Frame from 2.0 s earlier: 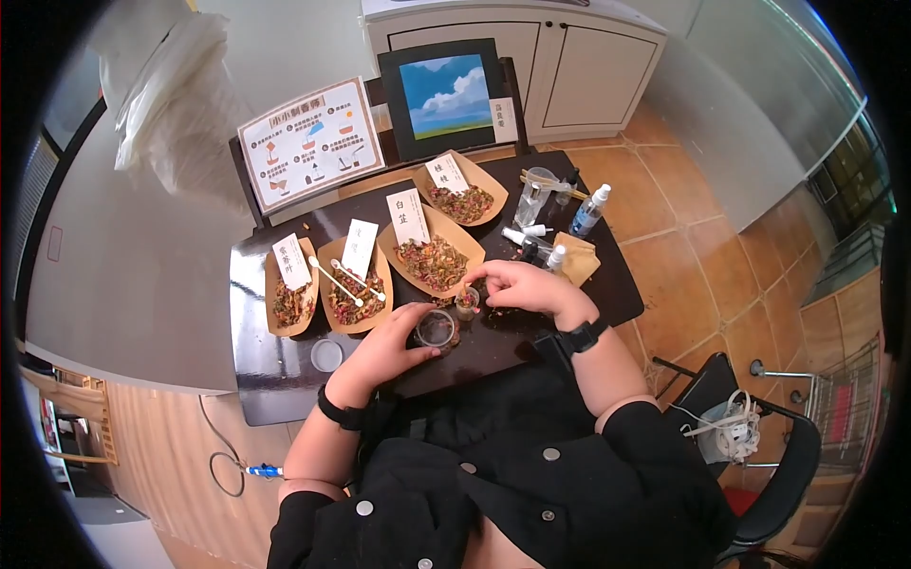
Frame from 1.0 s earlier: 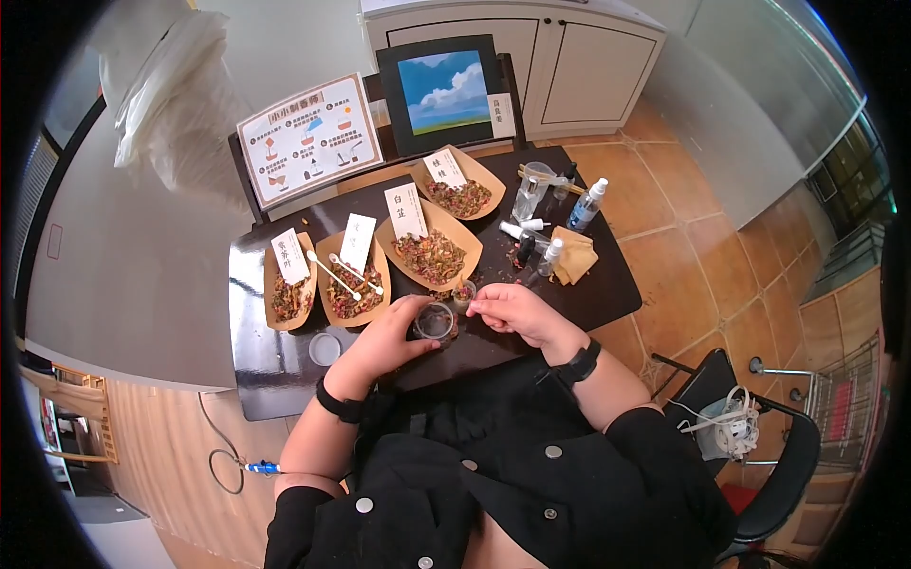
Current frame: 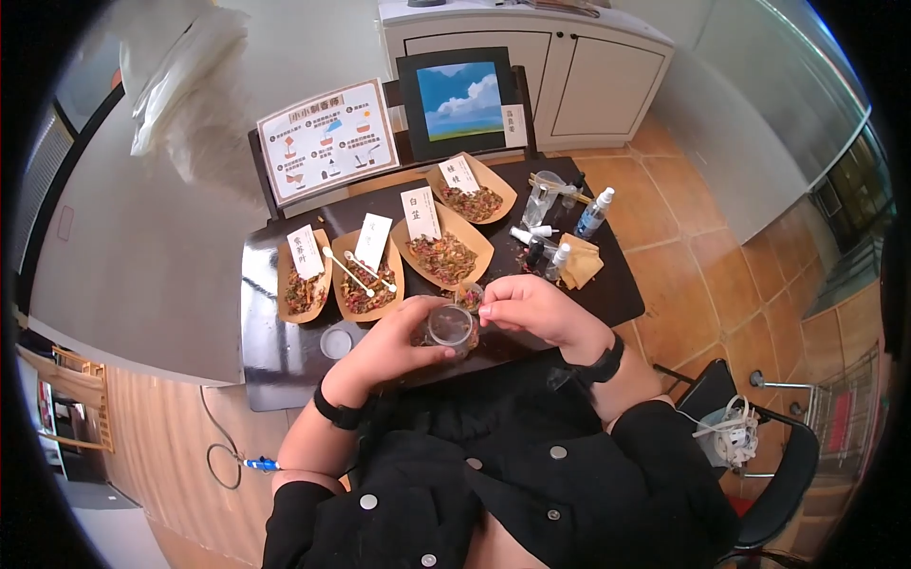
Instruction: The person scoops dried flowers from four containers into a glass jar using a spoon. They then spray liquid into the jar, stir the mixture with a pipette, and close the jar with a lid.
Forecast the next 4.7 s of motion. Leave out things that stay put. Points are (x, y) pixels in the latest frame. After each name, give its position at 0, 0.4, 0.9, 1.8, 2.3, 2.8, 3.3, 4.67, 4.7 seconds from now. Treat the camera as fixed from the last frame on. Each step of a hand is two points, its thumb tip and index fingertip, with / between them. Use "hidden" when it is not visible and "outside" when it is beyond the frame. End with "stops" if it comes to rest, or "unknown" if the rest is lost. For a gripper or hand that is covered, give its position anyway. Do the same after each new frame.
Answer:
small clear plastic cup: (451, 327) (450, 356) (452, 360) (439, 335) (437, 323) (442, 306) stops
small clear funnel: (470, 296) (455, 346) (457, 350) (521, 274) (504, 295) stops
dark glass dropper bottle: (531, 259) (531, 259) (531, 259) (531, 259) (531, 259) (531, 259) (531, 259) (464, 354) (465, 354)
black dropper cap: (537, 246) (537, 246) (537, 246) (537, 246) (537, 246) (537, 246) hidden (490, 335) (491, 335)
left hand: (449, 356)/(445, 304) (452, 385)/(452, 332) (450, 387)/(450, 332) (442, 357)/(435, 315) (442, 346)/(428, 305) (449, 327)/(433, 291) (448, 324)/(432, 288) (473, 370)/(457, 352) (473, 371)/(456, 354)
right hand: (480, 309)/(482, 320) (475, 364)/(485, 360) (494, 362)/(500, 359) (523, 291)/(530, 296) (518, 305)/(517, 303) (470, 311)/(471, 291) (535, 236)/(541, 228) (466, 351)/(475, 323) (466, 352)/(474, 325)

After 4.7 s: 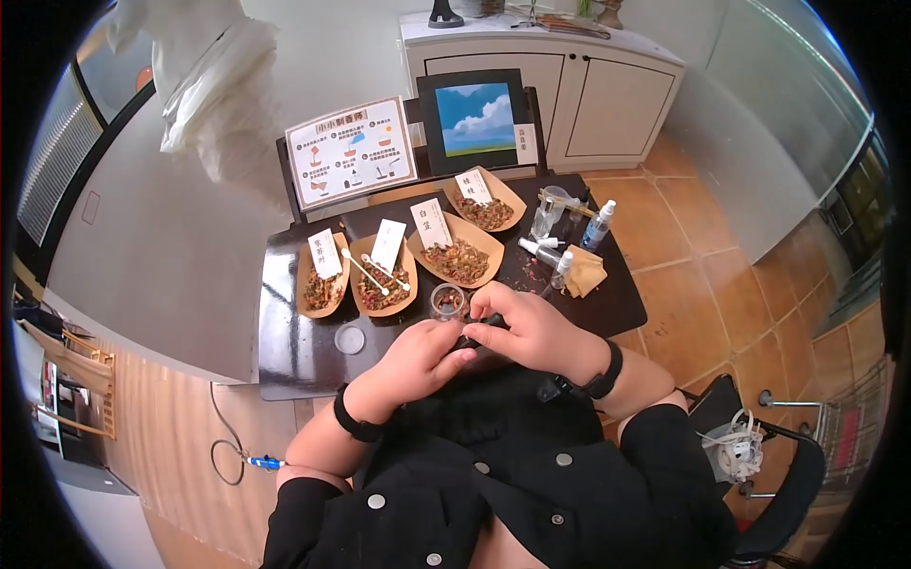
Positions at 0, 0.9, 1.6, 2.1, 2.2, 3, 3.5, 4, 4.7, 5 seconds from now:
dark glass dropper bottle: (467, 339) (461, 346) (460, 345) (455, 346) (456, 346) (455, 347) (455, 347) (450, 349) (445, 342) (447, 342)
black dropper cap: (491, 321) (488, 331) (482, 334) (507, 274) (501, 277) (490, 281) (498, 322) (469, 340) (496, 278) (491, 283)
left hand: (475, 358)/(460, 342) (463, 360)/(451, 360) (467, 359)/(449, 356) (457, 359)/(449, 357) (457, 360)/(449, 358) (457, 362)/(445, 359) (457, 363)/(449, 356) (457, 364)/(449, 356) (448, 356)/(444, 350) (449, 356)/(444, 349)
right hand: (468, 334)/(476, 312) (494, 332)/(486, 307) (485, 329)/(481, 312) (510, 264)/(515, 249) (501, 269)/(507, 256) (492, 273)/(496, 263) (504, 311)/(512, 296) (472, 338)/(475, 327) (496, 281)/(500, 270) (491, 281)/(495, 271)

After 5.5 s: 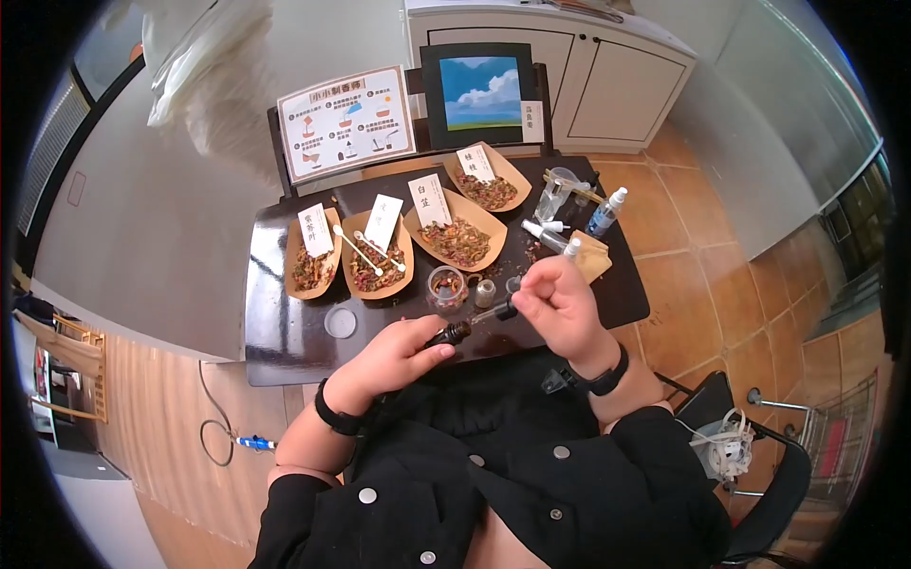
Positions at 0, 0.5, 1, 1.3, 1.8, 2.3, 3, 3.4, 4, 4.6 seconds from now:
dark glass dropper bottle: (450, 334) (447, 343) (445, 346) (444, 348) (443, 347) (444, 348) (461, 309) (538, 244) (511, 268) (512, 277)
black dropper cap: (505, 309) (470, 336) (478, 334) (478, 338) (473, 339) (470, 344) (525, 281) (551, 249) hidden hidden
left hand: (452, 350)/(445, 341) (455, 358)/(442, 349) (456, 362)/(446, 350) (457, 367)/(450, 352) (456, 363)/(447, 350) (454, 364)/(445, 351) (455, 325)/(449, 304) (446, 318)/(452, 291) (438, 325)/(450, 300) (440, 328)/(449, 302)
right hand: (516, 295)/(525, 279) (474, 327)/(474, 309) (467, 344)/(458, 313) (463, 349)/(456, 319) (464, 355)/(457, 325) (466, 362)/(459, 336) (466, 303)/(469, 300) (528, 244)/(537, 238) (511, 262)/(518, 254) (511, 262)/(517, 256)

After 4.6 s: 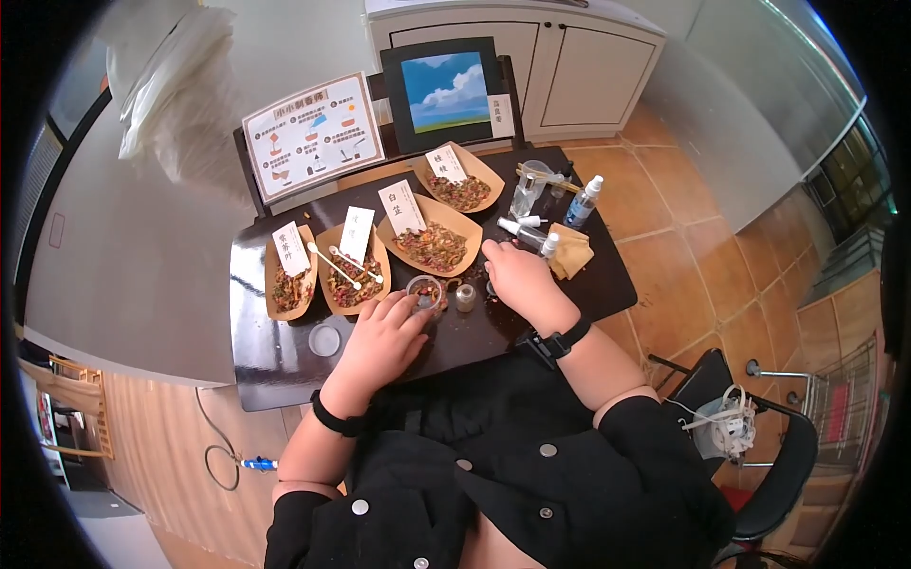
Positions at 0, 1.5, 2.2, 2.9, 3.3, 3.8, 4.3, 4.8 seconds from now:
small clear spray bottle: (541, 264) (541, 264) (541, 264) (539, 264) (391, 376) (383, 380) (388, 373) (389, 365)
white spray nozzle cap: (551, 243) (551, 243) (554, 243) (557, 242) (434, 338) (414, 363) (416, 358) (462, 310)
left hand: (422, 338)/(428, 312) (356, 365)/(354, 347) (336, 363)/(333, 346) (331, 359)/(329, 344) (402, 387)/(399, 342) (388, 390)/(392, 365) (394, 384)/(395, 355) (388, 380)/(390, 355)
right hand: (489, 263)/(494, 256) (490, 256)/(494, 235) (538, 229)/(550, 234) (547, 245)/(557, 241) (424, 355)/(417, 336) (419, 383)/(408, 365) (427, 369)/(402, 345) (478, 308)/(458, 298)

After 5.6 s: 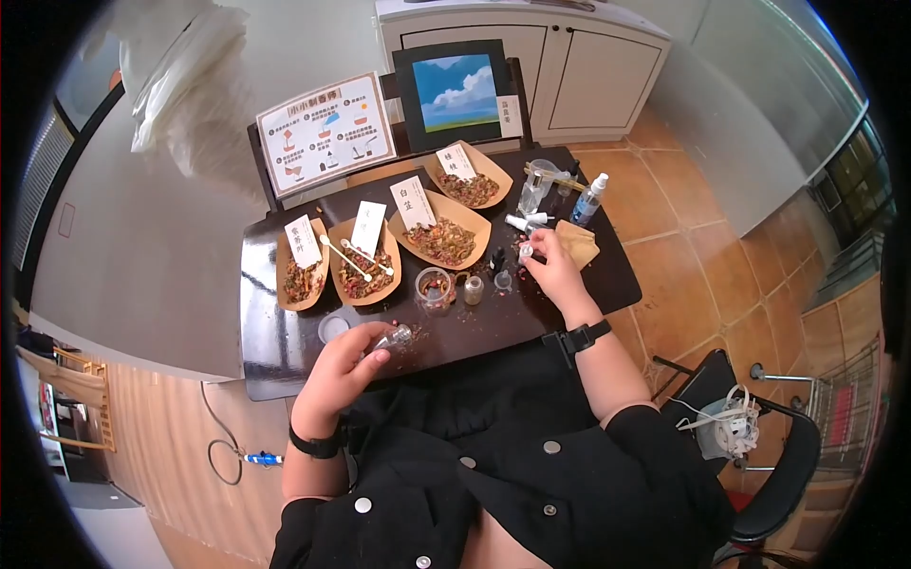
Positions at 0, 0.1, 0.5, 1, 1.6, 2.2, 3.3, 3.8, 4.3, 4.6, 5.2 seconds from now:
clear plastic pipette: hidden hidden hidden (538, 191) (539, 185) (549, 180) (477, 270) (494, 260) (474, 304) (467, 313) (502, 262)
left hand: (386, 354)/(388, 330) (387, 354)/(389, 330) (387, 353)/(390, 328) (382, 356)/(385, 335) (384, 357)/(385, 332) (388, 355)/(386, 330) (386, 357)/(385, 333) (390, 354)/(388, 325) (408, 356)/(402, 323) stops
right hand: (524, 256)/(532, 244) (524, 258)/(529, 242) (538, 257)/(536, 236) (554, 182)/(561, 168) (545, 175)/(553, 159) (551, 166)/(554, 166) (475, 256)/(478, 255) (522, 242)/(515, 235) (525, 286)/(507, 273) (494, 302)/(492, 296) (520, 247)/(532, 250)

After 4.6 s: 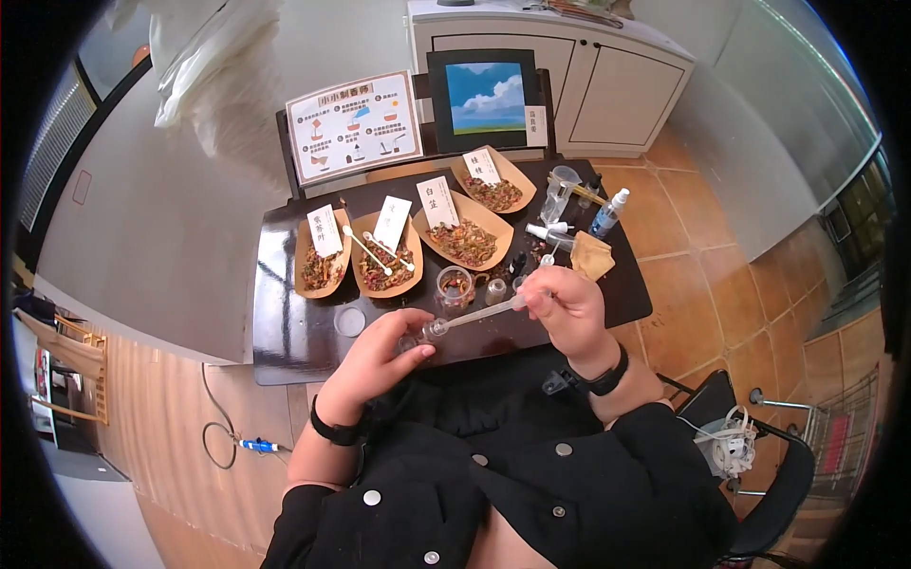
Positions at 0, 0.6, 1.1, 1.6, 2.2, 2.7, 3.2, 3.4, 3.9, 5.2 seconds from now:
clear plastic pipette: (495, 309) (530, 264) (519, 273) (522, 273) (520, 310) (509, 311) (507, 309) (536, 269) (536, 270) (531, 291)
right hand: (523, 300)/(520, 294) (548, 251)/(559, 255) (524, 259)/(538, 265) (530, 261)/(542, 265) (555, 297)/(551, 290) (541, 299)/(538, 291) (543, 289)/(537, 296) (586, 260)/(578, 264) (547, 257)/(561, 264) (565, 273)/(567, 280)

